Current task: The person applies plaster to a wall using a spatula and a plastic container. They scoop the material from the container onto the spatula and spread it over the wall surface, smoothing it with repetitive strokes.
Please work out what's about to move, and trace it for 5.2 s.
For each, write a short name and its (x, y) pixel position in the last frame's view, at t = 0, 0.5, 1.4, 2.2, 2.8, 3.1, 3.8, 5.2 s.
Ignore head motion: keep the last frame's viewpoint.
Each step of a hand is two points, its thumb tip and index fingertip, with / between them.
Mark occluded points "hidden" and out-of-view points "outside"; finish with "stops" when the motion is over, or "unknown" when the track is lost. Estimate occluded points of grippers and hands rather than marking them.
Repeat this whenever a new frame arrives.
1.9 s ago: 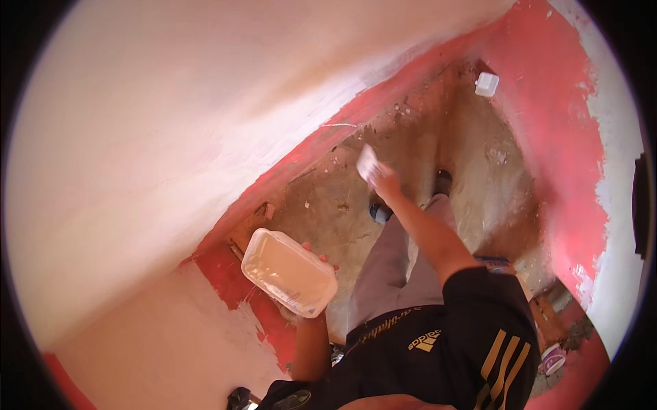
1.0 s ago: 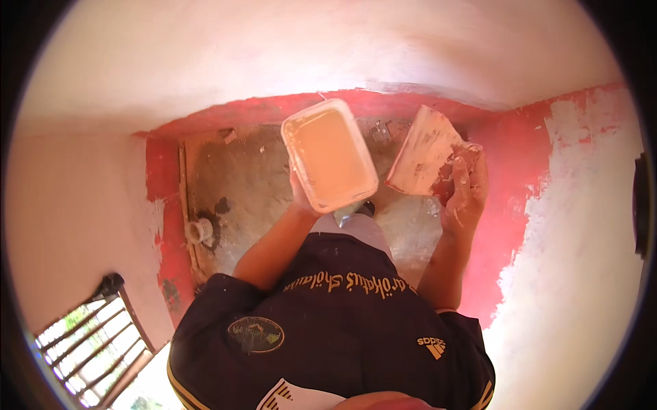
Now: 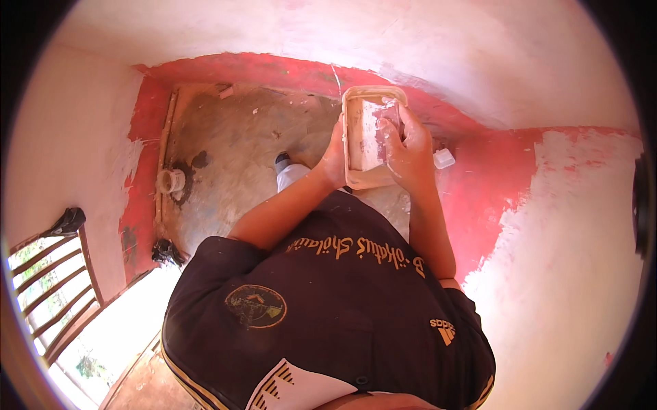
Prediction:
rectangular plastic plaster container: (371, 136) (270, 62) outside (322, 10) (321, 10) (316, 16) (317, 15) (317, 22)
wide red-handled plaster spatula: (379, 133) (283, 50) (399, 49) (388, 49) (375, 52) (399, 57) (375, 53) (386, 66)
left hand: (345, 109)/(383, 112) (254, 41)/(287, 41) outside (318, 2)/(326, 7) (316, 2)/(326, 6) (309, 6)/(321, 10) (313, 10)/(320, 13) (312, 14)/(322, 17)
right hand: (385, 123)/(386, 107) (298, 37)/(301, 32) (392, 47)/(394, 48) (386, 50)/(389, 50) (371, 50)/(375, 46) (394, 55)/(402, 55) (371, 56)/(379, 54) (384, 64)/(390, 63)

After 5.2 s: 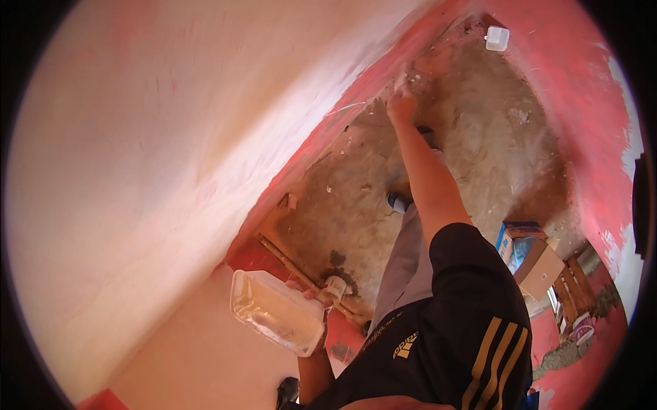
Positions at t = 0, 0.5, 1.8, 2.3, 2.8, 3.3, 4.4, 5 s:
rectangular plastic plaster container: (277, 312) (269, 318) (276, 332) (259, 378) outside outside hidden outside
wide red-handled plaster spatula: (400, 82) (403, 65) (365, 113) (311, 207) outside hidden hidden hidden
left hand: (257, 320)/(265, 282) (250, 325)/(260, 290) (259, 338)/(266, 304) (250, 385)/(251, 358) outside outside unknown
right hand: (394, 83)/(395, 70) (393, 81)/(394, 70) (375, 123)/(368, 105) (321, 213)/(319, 209) outside unknown

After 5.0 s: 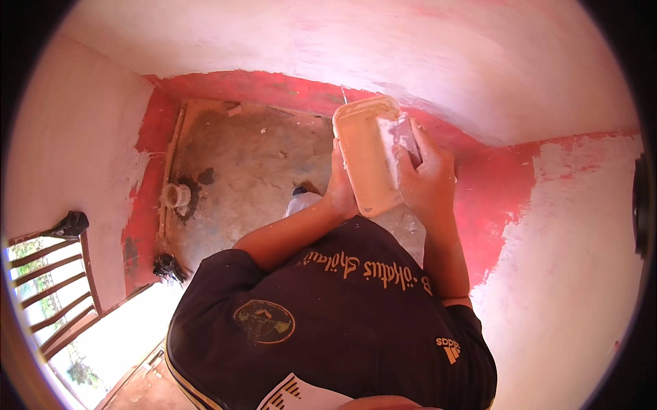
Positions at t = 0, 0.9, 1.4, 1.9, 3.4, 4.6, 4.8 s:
rectangular plastic plaster container: (372, 155) (244, 93) (247, 81) (398, 122) (517, 159) (576, 88) (573, 89)
wide red-handled plaster spatula: (398, 143) (241, 79) (287, 55) (454, 128) (549, 162) hidden hidden
left hand: (332, 139)/(383, 136) (222, 75)/(260, 73) (220, 64)/(264, 59) (363, 95)/(411, 101) (514, 136)/(525, 148) (582, 100)/(574, 87) (572, 85)/(571, 84)
right hand: (404, 147)/(412, 121) (242, 74)/(258, 55) (301, 60)/(317, 53) (475, 145)/(489, 133) (559, 168)/(558, 159) unknown

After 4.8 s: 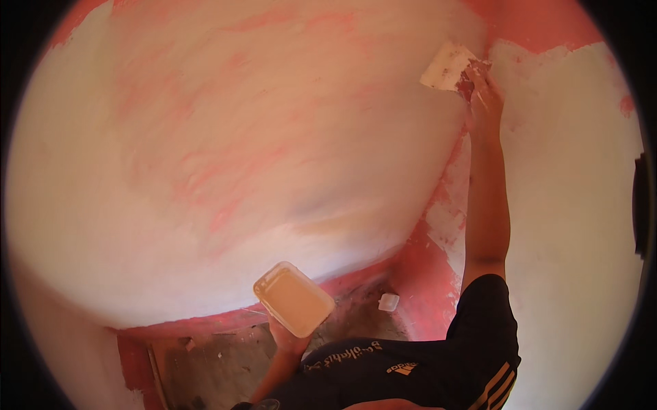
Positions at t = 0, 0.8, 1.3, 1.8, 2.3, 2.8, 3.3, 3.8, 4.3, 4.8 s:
rectangular plastic plaster container: (294, 298) (167, 347) (134, 352) (138, 358) (175, 346) (250, 334) (280, 333) (303, 337) (261, 349) (169, 361)
wide red-handled plaster spatula: (452, 70) (88, 127) (53, 203) (153, 98) (356, 42) (422, 57) (324, 51) (251, 126) (305, 83) (210, 142)
left hand: (279, 306)/(292, 289) (153, 347)/(164, 337) (132, 356)/(136, 345) (127, 357)/(133, 348) (165, 349)/(173, 338) (229, 340)/(242, 325) (262, 340)/(271, 321) (287, 349)/(296, 330) (243, 357)/(252, 340) (155, 361)/(165, 349)
right hand: (472, 68)/(468, 62) (86, 142)/(87, 118) (64, 215)/(57, 199) (144, 118)/(152, 99) (333, 45)/(345, 31) (387, 70)/(398, 54) (330, 89)/(330, 72) (290, 149)/(268, 124) (330, 112)/(315, 82) (220, 167)/(209, 141)

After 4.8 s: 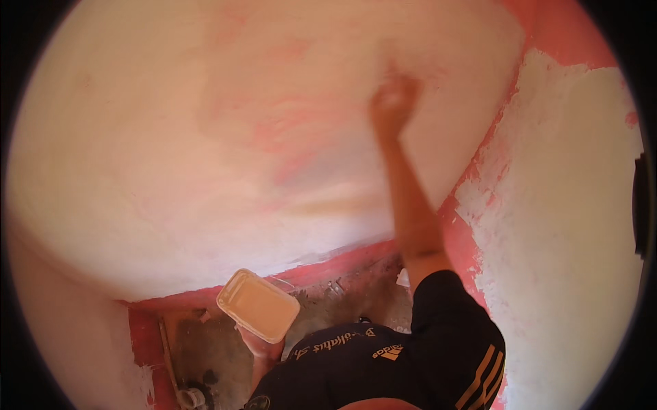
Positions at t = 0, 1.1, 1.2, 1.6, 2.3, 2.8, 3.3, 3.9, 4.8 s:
rectangular plastic plaster container: (258, 305) (179, 314) (177, 313) (175, 321) (182, 328) (172, 314) (173, 328) (175, 333) (314, 267)
wide red-handled plaster spatula: (390, 61) (168, 147) (152, 161) (160, 159) (197, 154) (132, 163) (137, 188) (123, 235) (449, 72)
left hand: (239, 308)/(253, 291) (164, 317)/(174, 305) (163, 319)/(173, 307) (162, 323)/(172, 312) (168, 330)/(176, 320) (161, 319)/(168, 307) (163, 334)/(170, 321) (165, 339)/(171, 326) (292, 276)/(308, 260)
right hand: (391, 83)/(393, 60) (186, 160)/(171, 141) (169, 184)/(151, 166) (175, 171)/(163, 154) (213, 177)/(205, 163) (157, 183)/(143, 169) (165, 203)/(160, 198) (140, 228)/(131, 215) (447, 90)/(448, 84)

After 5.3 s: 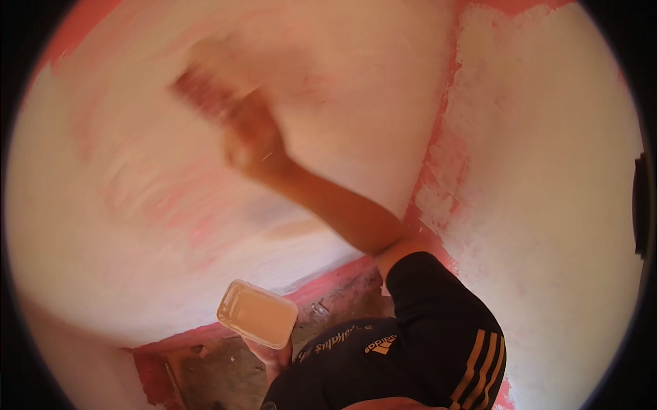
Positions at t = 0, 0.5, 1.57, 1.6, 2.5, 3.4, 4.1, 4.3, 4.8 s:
rectangular plastic plaster container: (258, 314) (280, 321) (166, 362) (163, 360) (141, 361) (132, 352) (154, 340) (166, 338) (238, 302)
wide red-handled plaster spatula: (210, 84) (425, 30) (50, 211) (62, 179) (171, 211) (120, 246) (129, 229) (162, 217) (226, 145)
left hand: (241, 325)/(251, 308) (262, 332)/(272, 313) (155, 366)/(160, 353) (151, 367)/(156, 354) (132, 362)/(138, 356) (125, 354)/(131, 348) (146, 344)/(158, 335) (165, 345)/(170, 330) (260, 309)/(238, 294)
right hand: (229, 112)/(214, 94) (423, 35)/(427, 28) (73, 219)/(63, 210) (73, 207)/(67, 195) (166, 221)/(180, 211) (128, 261)/(125, 256) (144, 248)/(138, 246) (178, 241)/(175, 240) (243, 177)/(230, 169)

